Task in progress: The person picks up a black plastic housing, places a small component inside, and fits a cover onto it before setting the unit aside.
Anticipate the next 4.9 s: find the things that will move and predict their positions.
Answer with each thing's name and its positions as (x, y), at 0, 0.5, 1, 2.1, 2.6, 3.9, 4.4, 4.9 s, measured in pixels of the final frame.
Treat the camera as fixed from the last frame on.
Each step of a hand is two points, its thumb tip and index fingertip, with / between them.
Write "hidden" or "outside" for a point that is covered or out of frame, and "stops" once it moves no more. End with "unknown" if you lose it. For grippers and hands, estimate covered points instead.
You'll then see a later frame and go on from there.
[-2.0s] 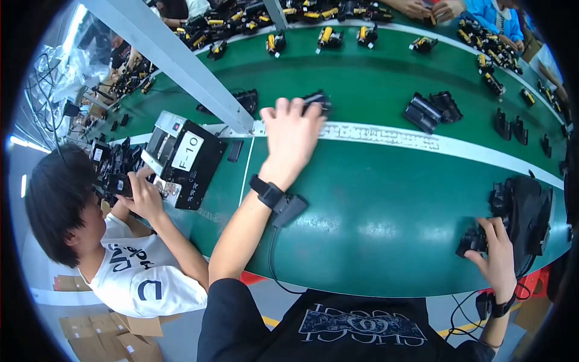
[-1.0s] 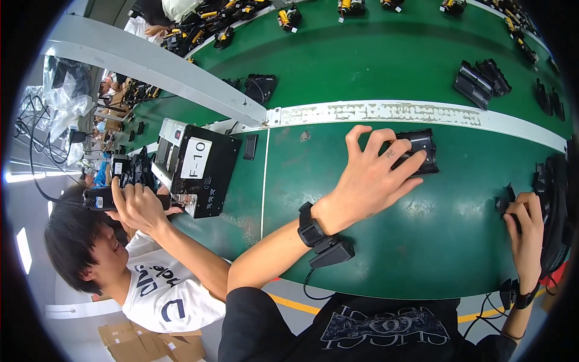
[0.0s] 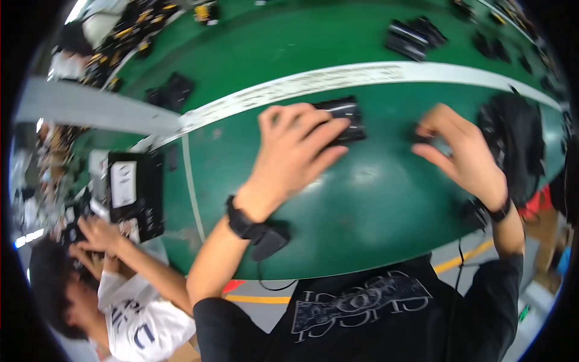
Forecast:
black plastic housing: (335, 122) (349, 127) (350, 126) (416, 40) stops
black plastic housing: (176, 91) (176, 91) (176, 91) (225, 74) (309, 70) (358, 121) (350, 121) (356, 113)
small black plastic cover: (422, 137) (354, 130) (357, 125) hidden hidden hidden hidden hidden
small black plastic cover: hidden hidden hidden (454, 133) (442, 117) (363, 117) (368, 116) (373, 118)
left hand: (338, 153)/(341, 124) (343, 152)/(346, 119) (343, 150)/(348, 120) (231, 74)/(216, 69) (273, 78)/(301, 56) (360, 142)/(351, 110) (367, 148)/(358, 116) (370, 150)/(365, 118)
right hand: (424, 149)/(428, 133) (365, 123)/(366, 115) (363, 113)/(359, 105) (460, 138)/(464, 123) (445, 127)/(452, 122) (368, 110)/(372, 103) (374, 117)/(376, 111) (383, 122)/(385, 116)

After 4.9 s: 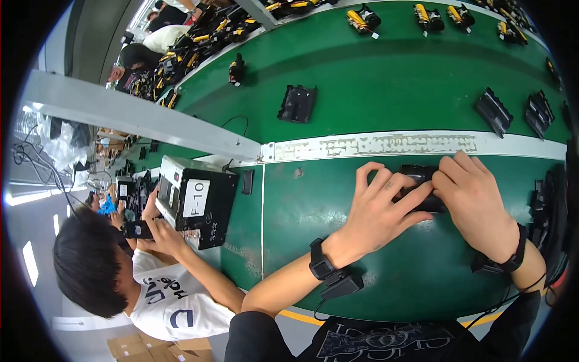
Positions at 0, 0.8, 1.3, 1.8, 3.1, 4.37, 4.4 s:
black plastic housing: (420, 188) (424, 159) (498, 102) stops
black plastic housing: (298, 103) (298, 103) (316, 102) (381, 133) (422, 203) (436, 207) (437, 206)
small black plastic cover: hidden hidden hidden hidden (488, 218) (433, 199) (432, 198)
left hand: (424, 216)/(427, 187) (418, 202)/(425, 172) (314, 107)/(300, 92) (364, 130)/(360, 123) (423, 226)/(425, 211) (420, 221)/(430, 202) (420, 219)/(431, 201)
right hand: (442, 192)/(445, 189) (442, 182)/(446, 176) (518, 188)/(523, 163) (501, 239)/(507, 225) (496, 223)/(495, 214) (446, 203)/(445, 199) (447, 203)/(445, 198)

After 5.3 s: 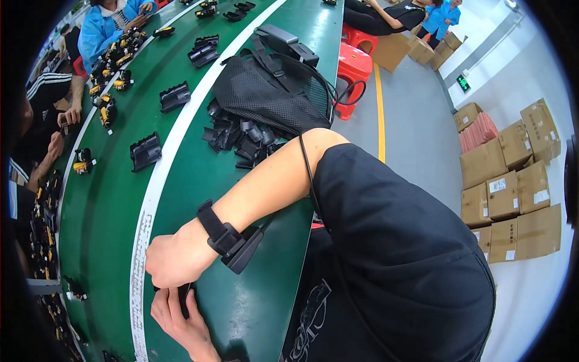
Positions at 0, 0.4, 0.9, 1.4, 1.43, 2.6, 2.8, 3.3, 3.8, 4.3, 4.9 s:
black plastic housing: (179, 291) (176, 288) (179, 291) (177, 288) (177, 289) (135, 137) stops
black plastic housing: hidden (113, 359) (113, 359) (113, 359) (113, 359) (113, 359) (113, 359) (107, 332) (104, 314) (174, 295) (181, 299)
small black plastic cover: hidden hidden hidden hidden hidden hidden hidden hidden (244, 202) (214, 219) (194, 227)
left hand: (189, 293)/(171, 284) (184, 297)/(164, 283) (185, 301)/(166, 288) (187, 299)/(169, 292) (187, 299)/(169, 291) (148, 317)/(126, 311) (129, 341)/(116, 335) (95, 330)/(90, 327) (118, 317)/(101, 314) (200, 293)/(173, 289) (210, 269)/(185, 271)
right hand: (178, 279)/(175, 270) (175, 275)/(174, 268) (177, 281)/(172, 276) (177, 283)/(175, 277) (176, 284)/(175, 277) (143, 212)/(127, 203) (200, 206)/(177, 195) (249, 217)/(230, 198) (252, 205)/(243, 192) (218, 215)/(214, 203) (200, 221)/(191, 220)

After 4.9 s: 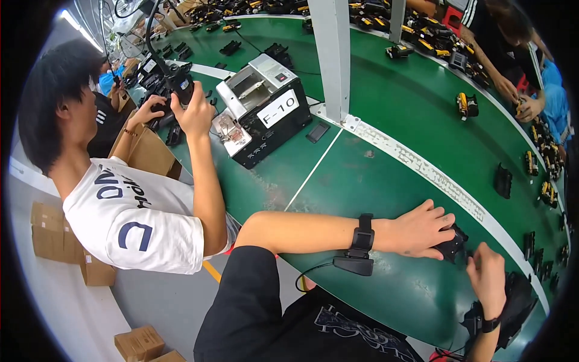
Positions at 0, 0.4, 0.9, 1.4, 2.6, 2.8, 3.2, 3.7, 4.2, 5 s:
black plastic housing: (450, 242) (454, 242) (464, 240) (463, 242) (457, 244) (459, 245) (453, 244) (452, 241) (460, 237) (456, 252)
small black plastic cover: (470, 258) (474, 260) (469, 246) (454, 242) hidden hidden hidden hidden hidden hidden
left hand: (436, 258)/(445, 235) (440, 260)/(447, 236) (431, 253)/(453, 234) (427, 247)/(451, 234) (417, 233)/(436, 228) (420, 240)/(437, 232) (419, 231)/(436, 227) (419, 232)/(434, 225) (431, 222)/(452, 213) (449, 240)/(452, 238)
right hand: (472, 263)/(476, 258) (476, 266)/(477, 259) (470, 249)/(475, 247) (454, 243)/(460, 244) (437, 238)/(440, 238) (433, 241)/(438, 240) (436, 240)/(441, 237) (432, 231)/(437, 233) (442, 225)/(449, 222) (453, 245)/(452, 243)

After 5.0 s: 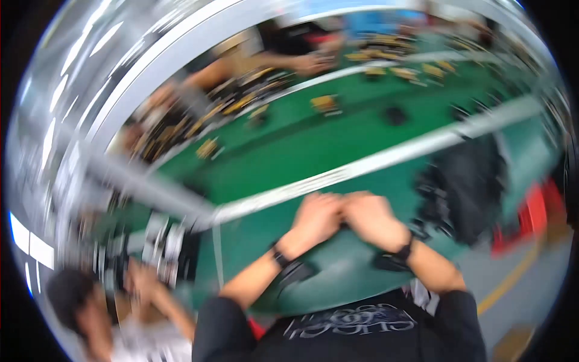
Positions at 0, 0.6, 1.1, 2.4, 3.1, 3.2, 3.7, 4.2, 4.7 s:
black plastic housing: (344, 220) (292, 186) (270, 179) (320, 157) stops
left hand: (340, 216)/(340, 213) (294, 190)/(291, 184) (252, 185)/(247, 176) (261, 195)/(261, 187) (259, 204)/(257, 195) (264, 197)/(262, 187) (215, 176)/(206, 172) (218, 179)/(211, 176) (219, 171)/(212, 165)
right hand: (347, 214)/(348, 213) (372, 199)/(366, 180) (364, 199)/(370, 186) (365, 195)/(372, 179) (363, 192)/(371, 180) (367, 193)/(375, 181) (404, 214)/(414, 195) (408, 207)/(413, 200) (419, 200)/(423, 190)

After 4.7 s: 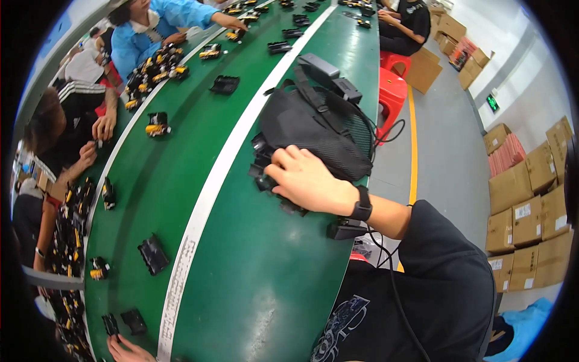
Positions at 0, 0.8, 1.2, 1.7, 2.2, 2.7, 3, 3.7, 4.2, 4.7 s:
black plastic housing: (134, 321) (207, 277) (213, 284) (222, 282) (219, 283) (221, 280) (217, 281) (215, 283) (210, 286) (160, 220)
black plastic housing: hidden (129, 326) (129, 326) (129, 326) (129, 326) (129, 326) (129, 326) (129, 326) (129, 326) (140, 273)
small black plastic cover: (267, 182) (252, 228) (236, 235) (236, 252) (217, 288) (226, 281) (226, 282) (222, 280) hidden hidden
left hand: (117, 332)/(109, 332) (218, 301)/(206, 305) (226, 303)/(207, 307) (236, 300)/(208, 288) (234, 300)/(209, 286) (236, 298)/(218, 286) (236, 298)/(217, 287) (232, 297)/(214, 284) (225, 296)/(208, 283) (149, 279)/(139, 264)
right hand: (277, 186)/(272, 174) (255, 225)/(248, 223) (241, 233)/(234, 231) (239, 252)/(232, 252) (219, 283)/(214, 277) (230, 273)/(224, 272) (232, 275)/(223, 274) (222, 272)/(217, 269) (219, 270)/(212, 267) (201, 216)/(196, 201)

